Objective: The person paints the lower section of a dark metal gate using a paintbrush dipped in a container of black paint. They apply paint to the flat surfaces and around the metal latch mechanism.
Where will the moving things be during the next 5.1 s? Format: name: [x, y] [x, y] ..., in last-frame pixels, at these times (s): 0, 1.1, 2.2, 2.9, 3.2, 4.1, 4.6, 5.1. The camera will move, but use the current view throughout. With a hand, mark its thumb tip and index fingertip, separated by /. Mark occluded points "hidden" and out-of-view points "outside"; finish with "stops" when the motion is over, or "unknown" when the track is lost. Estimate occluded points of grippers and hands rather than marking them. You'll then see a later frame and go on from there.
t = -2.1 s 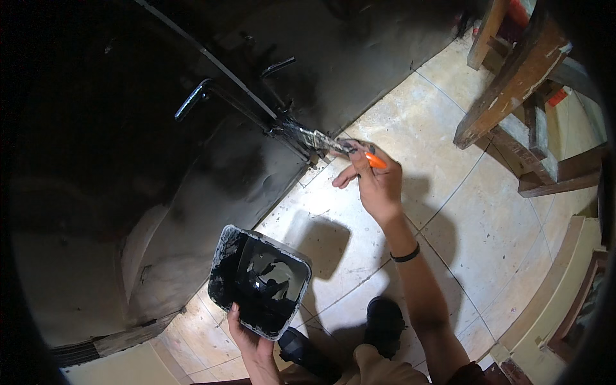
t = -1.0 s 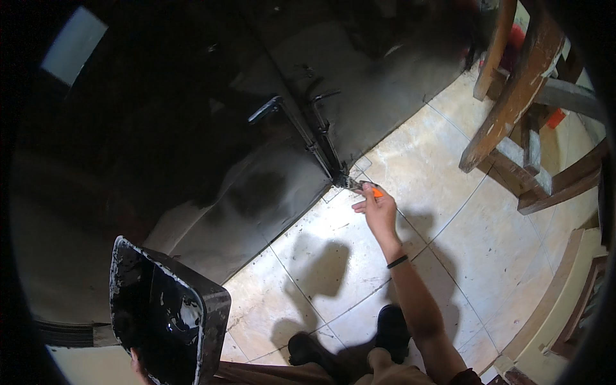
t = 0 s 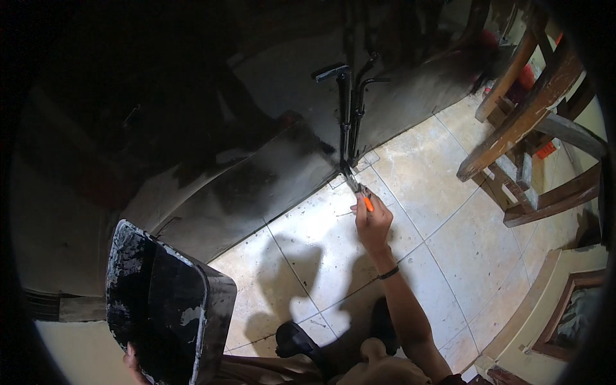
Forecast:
paintbrush with orange-tipped handle: [357, 188] [314, 278] [334, 274] [325, 224] [311, 203] [287, 208] [290, 217] [265, 223]
square container of black paint: [168, 308] [287, 293] [283, 274] [279, 264] [260, 278] [236, 302] stops
left hand: [110, 337]/[117, 322] [266, 310]/[260, 289] [266, 289]/[261, 276] [263, 286]/[260, 275] [242, 301]/[241, 287] [216, 323]/[226, 308] [216, 321]/[226, 305] [214, 322]/[226, 303]
right hand: [359, 197]/[361, 189] [335, 265]/[339, 258] [357, 275]/[355, 271] [339, 251]/[338, 241] [320, 220]/[320, 218] [297, 234]/[296, 233] [296, 237]/[298, 235] [277, 246]/[281, 242]

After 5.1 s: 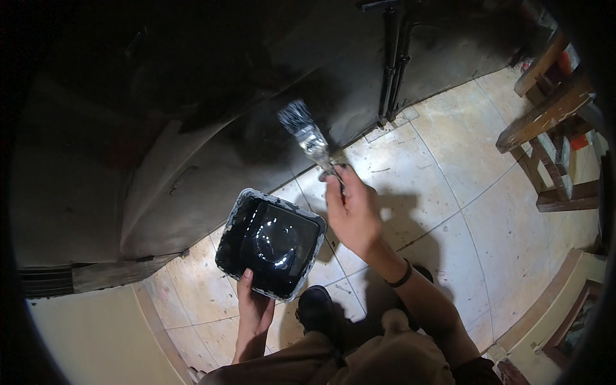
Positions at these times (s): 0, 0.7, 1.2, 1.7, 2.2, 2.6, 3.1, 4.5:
paintbrush with orange-tipped handle: [318, 151] [318, 146] [346, 131] [325, 128] [342, 143] [382, 212] [372, 223] [377, 186]
square container of black paint: [270, 244] [266, 245] [271, 244] [273, 246] [280, 241] [324, 223] [328, 217] [322, 211]
left hand: [245, 269]/[258, 249] [244, 271]/[255, 254] [246, 269]/[260, 252] [247, 271]/[261, 254] [256, 265]/[265, 246] [307, 245]/[293, 223] [314, 246]/[292, 216] [307, 231]/[302, 222]
right hand: [331, 176]/[332, 175] [328, 168]/[329, 166] [355, 151]/[351, 151] [336, 153]/[335, 153] [349, 163]/[349, 164] [407, 229]/[414, 221] [395, 241]/[401, 232] [396, 203]/[393, 215]

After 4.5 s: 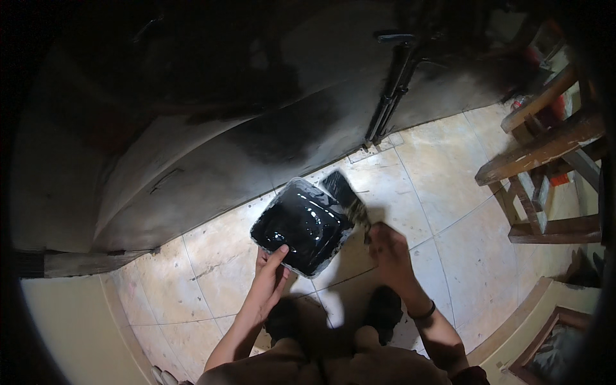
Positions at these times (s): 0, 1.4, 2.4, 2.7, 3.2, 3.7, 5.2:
paintbrush with orange-tipped handle: [357, 210] [358, 144] [381, 133] [376, 144] [369, 140] [351, 166] [343, 160]
square container of black paint: [301, 227] [290, 253] [293, 253] [289, 256] [288, 257] [282, 257] [281, 257]
left hand: [286, 246]/[280, 235] [269, 271]/[268, 254] [269, 272]/[272, 254] [266, 274]/[269, 258] [265, 274]/[268, 257] [261, 276]/[265, 259] [256, 277]/[263, 260]
right hand: [374, 229]/[370, 238] [368, 162]/[363, 167] [389, 148]/[380, 155] [383, 160]/[373, 170] [380, 155]/[373, 164] [358, 181]/[354, 189] [353, 176]/[351, 183]

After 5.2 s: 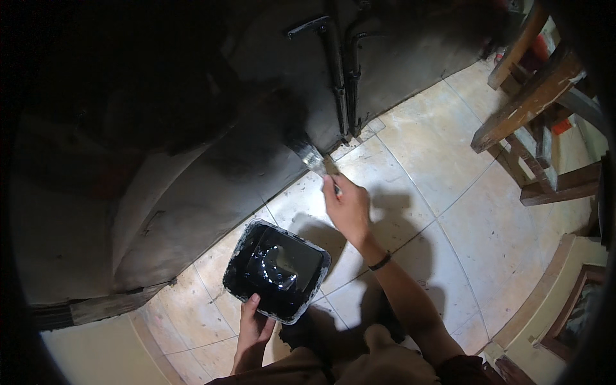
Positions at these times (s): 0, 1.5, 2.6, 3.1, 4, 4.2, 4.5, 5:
paintbrush with orange-tipped handle: [316, 164] [354, 135] [349, 120] [359, 160] [330, 150] [317, 184] [312, 225] [259, 314]
square container of black paint: [277, 271] [277, 272] [279, 272] [272, 278] [239, 300] [245, 293] [263, 279] [258, 292]
left hand: [254, 294]/[262, 276] [253, 294]/[266, 277] [256, 294]/[267, 276] [249, 303]/[262, 285] [224, 324]/[232, 306] [231, 315]/[239, 300] [252, 304]/[246, 288] [244, 307]/[242, 283]
right hand: [329, 179]/[330, 184] [355, 153]/[365, 158] [355, 138]/[365, 134] [362, 166]/[365, 173] [337, 170]/[333, 179] [328, 195]/[325, 202] [325, 245]/[332, 245] [276, 324]/[267, 315]

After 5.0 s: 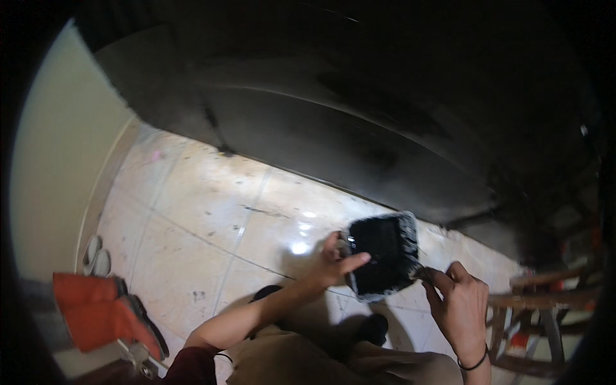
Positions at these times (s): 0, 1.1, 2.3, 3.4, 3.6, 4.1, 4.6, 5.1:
paintbrush with orange-tipped handle: [416, 272] [429, 268] [403, 293] [400, 225] [419, 218] [412, 230] [395, 223] [403, 212]
square container of black paint: [381, 256] [388, 237] [384, 258] [332, 235] [319, 228] [318, 228] [318, 228] [308, 230]
left hand: [367, 256]/[355, 235] [369, 243]/[358, 229] [365, 266]/[358, 247] [312, 237]/[312, 230] [298, 234]/[304, 227] [296, 233]/[301, 224] [296, 233]/[301, 224] [287, 235]/[291, 228]
right hand: [431, 287]/[432, 277] [437, 283]/[438, 279] [409, 307]/[412, 304] [402, 237]/[391, 243] [419, 230]/[404, 237] [414, 236]/[402, 245] [395, 233]/[385, 240] [403, 223]/[390, 233]

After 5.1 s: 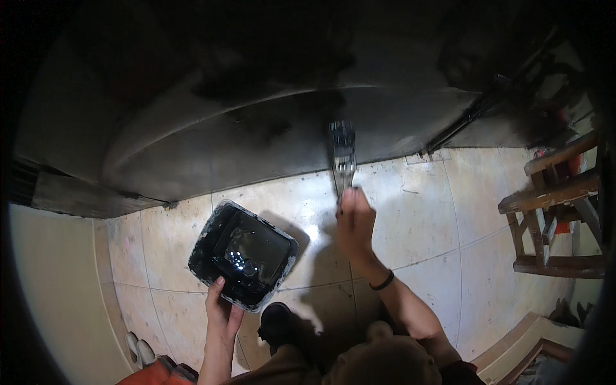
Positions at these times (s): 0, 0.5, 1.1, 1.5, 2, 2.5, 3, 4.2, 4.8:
paintbrush with orange-tipped handle: [344, 171] [343, 167] [352, 165] [337, 145] [329, 159] [312, 145] [298, 146] [321, 143] [339, 181]
right hand: [349, 187]/[341, 204] [350, 180]/[338, 199] [355, 185]/[348, 204] [344, 172]/[337, 192] [333, 173]/[327, 195] [317, 168]/[311, 184] [304, 172]/[300, 191] [322, 167]/[320, 182] [341, 190]/[337, 204]

